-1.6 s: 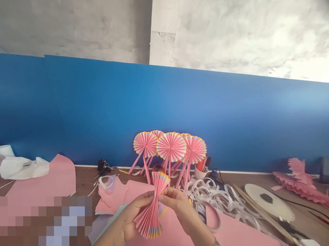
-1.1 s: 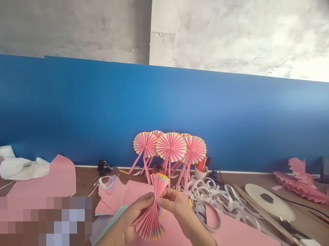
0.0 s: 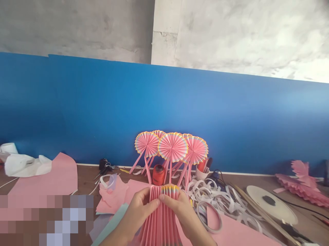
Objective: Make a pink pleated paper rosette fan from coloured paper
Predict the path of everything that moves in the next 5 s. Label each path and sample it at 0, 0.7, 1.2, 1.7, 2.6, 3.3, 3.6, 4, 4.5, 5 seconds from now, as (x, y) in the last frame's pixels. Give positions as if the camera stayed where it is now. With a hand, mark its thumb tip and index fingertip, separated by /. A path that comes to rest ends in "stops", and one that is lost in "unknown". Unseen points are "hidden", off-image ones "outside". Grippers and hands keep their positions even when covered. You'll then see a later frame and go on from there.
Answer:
left hand: (163, 197)/(164, 190) (162, 204)/(161, 199) (166, 205)/(165, 198) (164, 207)/(162, 206) (161, 194)/(150, 206) (160, 201)/(155, 201) (157, 199)/(158, 194) (158, 198)/(160, 199) (159, 202)/(162, 207) (156, 199)/(158, 205)
right hand: (160, 194)/(159, 192) (160, 198)/(165, 199) (162, 200)/(165, 197) (161, 203)/(162, 198) (163, 202)/(165, 202) (165, 203)/(157, 191) (166, 202)/(161, 189) (160, 196)/(159, 189) (159, 197)/(158, 189) (163, 200)/(159, 201)

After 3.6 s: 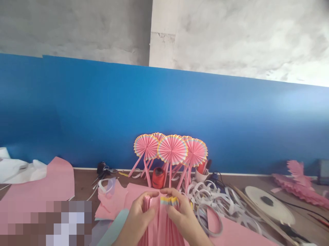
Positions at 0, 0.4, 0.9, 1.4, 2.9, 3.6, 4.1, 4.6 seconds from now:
pink pleated paper with striped edge: (160, 223) (160, 224) (161, 218) (160, 217) (159, 220) stops
left hand: (158, 205)/(159, 199) (158, 204)/(160, 204) (160, 207)/(162, 213) (157, 204)/(159, 210) (157, 210)/(162, 215) (158, 208)/(160, 217) (157, 203)/(157, 213) (158, 202)/(159, 211)
right hand: (167, 207)/(161, 193) (161, 201)/(159, 194) (160, 203)/(158, 193) (163, 205)/(160, 206) (165, 207)/(163, 215) (167, 211)/(164, 216) (167, 208)/(168, 215) (168, 211)/(164, 211)

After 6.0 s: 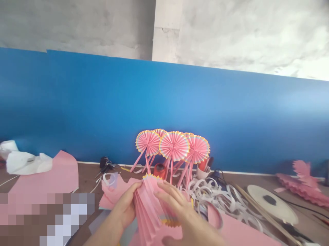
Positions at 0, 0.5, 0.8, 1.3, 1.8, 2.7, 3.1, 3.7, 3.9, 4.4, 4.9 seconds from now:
pink pleated paper with striped edge: (152, 208) (163, 206) (167, 210) (164, 213) (163, 214) (161, 221) (159, 218) (159, 219) (161, 221) (161, 222) (161, 224)
left hand: (145, 183)/(150, 182) (140, 184)/(136, 168) (163, 214)/(165, 188) (160, 201)/(161, 183) (160, 200)/(160, 200) (166, 202)/(160, 207) (158, 191)/(153, 201) (159, 192)/(157, 203) (162, 199)/(161, 199) (159, 200)/(159, 203) (159, 204)/(164, 207)
right hand: (176, 230)/(155, 195) (175, 190)/(175, 204) (171, 192)/(174, 206) (165, 202)/(162, 211) (170, 203)/(165, 210) (169, 208)/(161, 213) (171, 205)/(166, 210) (170, 206)/(165, 211) (170, 206)/(164, 210) (168, 207)/(163, 212) (168, 207)/(163, 213)

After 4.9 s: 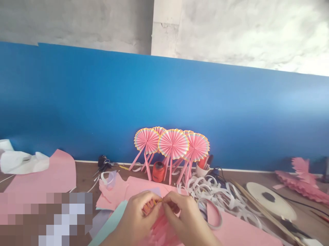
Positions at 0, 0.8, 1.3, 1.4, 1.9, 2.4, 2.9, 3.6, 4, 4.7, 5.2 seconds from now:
left hand: (158, 203)/(163, 206) (156, 206)/(159, 213) (161, 202)/(158, 212) (161, 202)/(158, 212) (161, 200)/(157, 210) (158, 199)/(155, 209) (155, 198)/(155, 208) (157, 204)/(158, 216) (155, 200)/(156, 210) (151, 191)/(152, 200) (150, 193)/(149, 181)
right hand: (167, 206)/(162, 212) (166, 212)/(161, 219) (165, 210)/(162, 218) (165, 209)/(163, 217) (166, 209)/(166, 216) (168, 207)/(168, 213) (167, 206)/(170, 213) (162, 210)/(167, 222) (163, 206)/(170, 220) (166, 201)/(177, 214) (170, 197)/(178, 209)

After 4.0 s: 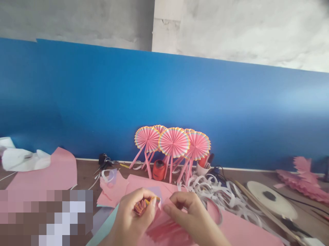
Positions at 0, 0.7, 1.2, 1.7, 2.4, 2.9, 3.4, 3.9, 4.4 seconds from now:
pink pleated paper with striped edge: (161, 227) (161, 226) (161, 222) (162, 213) (154, 214) (154, 218) (155, 219) stops
left hand: (155, 198)/(156, 208) (151, 189)/(153, 198) (151, 191)/(149, 179) (161, 196)/(162, 191) (152, 192)/(153, 193) (149, 205)/(149, 208) (152, 212)/(155, 210) (154, 212)/(158, 205) (152, 206)/(152, 207)
right hand: (164, 204)/(170, 218) (166, 199)/(177, 212) (170, 195)/(178, 207) (174, 187)/(176, 199) (159, 202)/(155, 193) (164, 217)/(152, 205) (164, 220)/(152, 207) (163, 218)/(148, 210) (159, 215)/(149, 203)

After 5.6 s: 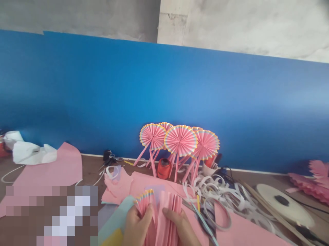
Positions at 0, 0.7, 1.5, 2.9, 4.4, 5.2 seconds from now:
pink pleated paper with striped edge: (159, 220) (159, 217) (159, 215) (157, 210) (155, 209) (155, 205)
left hand: (154, 204)/(150, 211) (154, 206)/(150, 213) (149, 206)/(142, 220) (152, 205)/(149, 209) (152, 203)/(149, 213) (153, 208)/(148, 217)

